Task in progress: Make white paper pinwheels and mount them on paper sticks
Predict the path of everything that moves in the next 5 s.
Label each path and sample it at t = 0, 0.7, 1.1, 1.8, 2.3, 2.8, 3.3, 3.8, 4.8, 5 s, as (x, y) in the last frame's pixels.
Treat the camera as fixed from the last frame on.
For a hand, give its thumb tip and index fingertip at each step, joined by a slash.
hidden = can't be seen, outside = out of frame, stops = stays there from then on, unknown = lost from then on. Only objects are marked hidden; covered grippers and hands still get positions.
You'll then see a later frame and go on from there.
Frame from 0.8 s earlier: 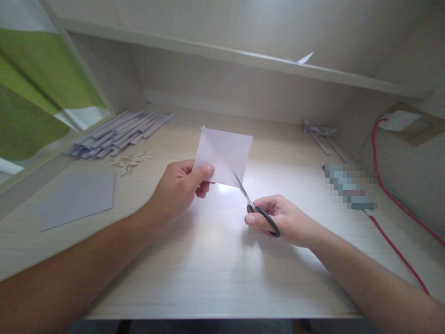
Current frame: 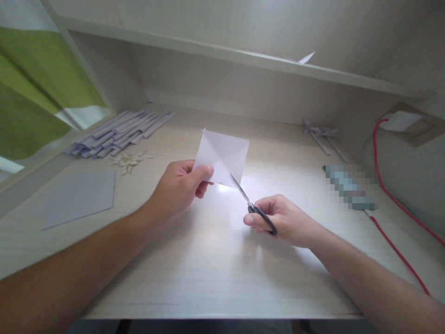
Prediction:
creased white paper square: (221, 159) (229, 166) (230, 168) (230, 167) (229, 167) (230, 168) (230, 167) (227, 164) (228, 170) (231, 170)
black-handled scissors: (253, 207) (253, 208) (253, 208) (253, 207) (253, 205) (254, 206) (254, 205) (252, 206) (269, 192) (263, 202)
left hand: (214, 169)/(207, 187) (220, 176)/(210, 194) (223, 179)/(212, 198) (222, 178)/(211, 197) (222, 178)/(213, 195) (221, 178)/(212, 196) (221, 177)/(212, 195) (219, 174)/(209, 193) (221, 180)/(210, 194) (223, 181)/(212, 196)
right hand: (243, 223)/(265, 230) (242, 226)/(265, 229) (242, 225)/(261, 228) (242, 223)/(264, 227) (242, 220)/(265, 227) (242, 219)/(265, 227) (242, 219)/(266, 226) (241, 221)/(259, 229) (271, 200)/(275, 195) (270, 209)/(269, 204)

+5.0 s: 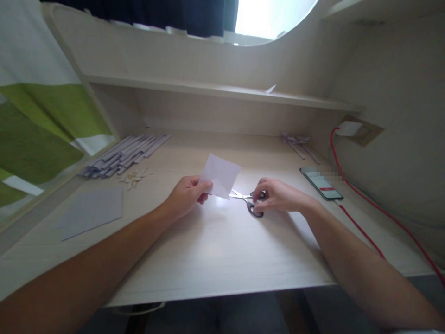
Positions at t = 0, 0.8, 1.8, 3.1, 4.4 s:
creased white paper square: (220, 175) (234, 197) (222, 199) (220, 191) (221, 190)
black-handled scissors: (250, 200) (254, 211) stops
left hand: (215, 184)/(207, 197) (224, 188)/(221, 177) (224, 204)/(223, 208) (229, 191)/(227, 192) (226, 191)/(226, 191)
right hand: (256, 206)/(256, 203) (241, 201)/(240, 202) (231, 198)/(231, 188) (243, 208)/(238, 204) (243, 210)/(238, 207)

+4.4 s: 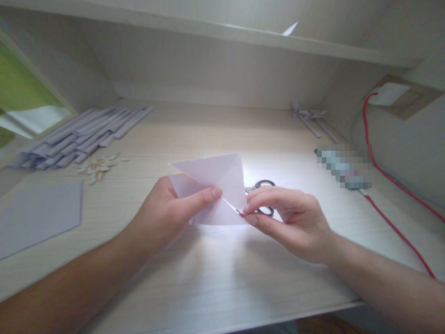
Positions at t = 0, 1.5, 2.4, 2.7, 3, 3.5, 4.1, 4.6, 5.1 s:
creased white paper square: (216, 188) (215, 188) (216, 188) (216, 188) (216, 188) (215, 187) (204, 179) (197, 172) (191, 169)
left hand: (225, 191)/(224, 188) (226, 190)/(223, 194) (225, 194)/(221, 199) (223, 194)/(218, 199) (223, 191)/(217, 201) (222, 192)/(215, 200) (216, 181)/(216, 178) (210, 171)/(208, 171) (205, 166)/(201, 159)
right hand: (249, 217)/(244, 215) (248, 210)/(247, 211) (249, 209)/(251, 208) (247, 209)/(255, 201) (248, 206)/(252, 201) (253, 200)/(253, 202) (258, 197)/(254, 194) (263, 200)/(264, 189) (263, 193)/(267, 197)

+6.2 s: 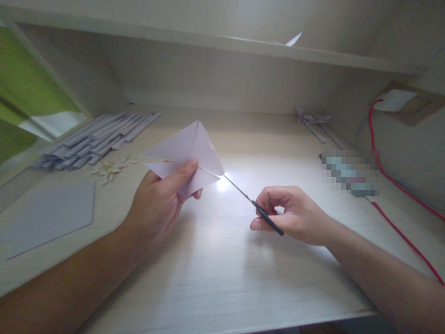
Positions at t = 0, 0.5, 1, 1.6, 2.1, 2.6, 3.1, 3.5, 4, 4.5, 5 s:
creased white paper square: (191, 161) (191, 160) (191, 161) (191, 161) (191, 160) (203, 176) (217, 198) (225, 211) (227, 208) (226, 187) (222, 193)
black-handled scissors: (255, 204) (255, 204) (255, 204) (256, 202) (255, 202) (259, 189) (257, 202) (259, 209) (270, 212) stops
left hand: (204, 159)/(200, 165) (205, 160)/(199, 165) (205, 159)/(201, 166) (203, 158)/(199, 165) (202, 158)/(200, 164) (215, 176)/(214, 180) (223, 196)/(220, 206) (226, 212)/(226, 219) (223, 206)/(224, 200) (229, 198)/(229, 199) (235, 196)/(231, 198)
right hand: (247, 230)/(263, 221) (245, 229)/(264, 221) (247, 227)/(263, 220) (246, 222)/(267, 219) (246, 220)/(271, 218) (250, 203)/(267, 197) (260, 208)/(263, 207) (259, 198)/(258, 204) (253, 208)/(257, 215) (246, 207)/(251, 215) (245, 211)/(251, 217)

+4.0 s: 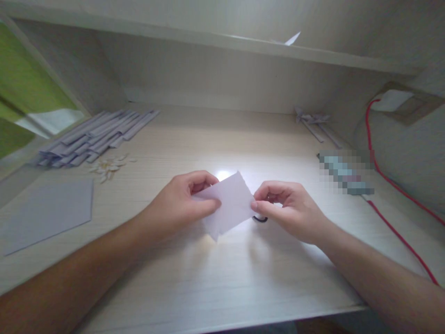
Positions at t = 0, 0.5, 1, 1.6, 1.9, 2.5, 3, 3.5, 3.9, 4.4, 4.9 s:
creased white paper square: (225, 205) (224, 184) (220, 190) (218, 186) (219, 187) (219, 189) (220, 189) (220, 189) (216, 186) (203, 174) (200, 171)
black-handled scissors: (259, 218) (259, 218) (259, 218) (259, 218) (259, 218) (259, 218) (259, 218) (259, 218) (259, 218) (256, 203) (260, 200)
left hand: (221, 203)/(223, 197) (228, 195)/(227, 196) (233, 193)/(229, 196) (228, 188)/(228, 191) (230, 191)/(228, 192) (232, 192)/(227, 188) (230, 192)/(231, 188) (228, 194)/(230, 192) (227, 188)/(223, 188) (215, 172)/(213, 172) (211, 170)/(208, 166)
right hand: (251, 205)/(255, 212) (244, 205)/(249, 212) (243, 208)/(249, 214) (249, 215)/(245, 215) (249, 213)/(245, 216) (251, 211)/(248, 211) (249, 210)/(252, 197) (248, 208)/(255, 199) (249, 205)/(250, 195) (262, 206)/(267, 208) (272, 207)/(275, 211)

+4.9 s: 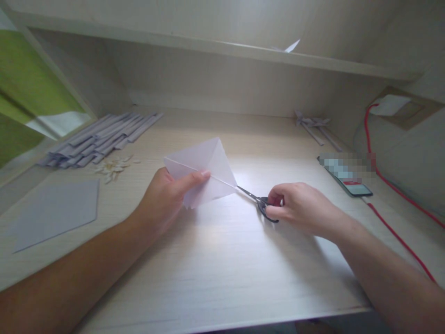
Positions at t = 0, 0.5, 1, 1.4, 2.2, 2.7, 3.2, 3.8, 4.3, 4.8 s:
creased white paper square: (203, 173) (198, 167) (190, 160) (191, 159) (191, 160) (191, 160) (190, 159) (190, 158) (198, 167) (211, 185)
black-handled scissors: (261, 201) (261, 202) (258, 199) (258, 200) (259, 200) (259, 200) (259, 200) (258, 200) (259, 192) (256, 196)
left hand: (213, 172)/(211, 168) (209, 165)/(206, 160) (202, 156)/(197, 153) (201, 156)/(196, 155) (200, 156)/(198, 154) (201, 155)/(197, 155) (200, 156)/(197, 155) (200, 156)/(197, 153) (207, 166)/(206, 164) (218, 185)/(217, 190)
right hand: (272, 209)/(275, 212) (262, 209)/(273, 214) (252, 219)/(262, 216) (252, 221)/(265, 218) (251, 219)/(265, 218) (252, 219)/(266, 218) (252, 219)/(270, 218) (251, 219)/(270, 218) (253, 202)/(270, 200) (261, 204)/(267, 206)

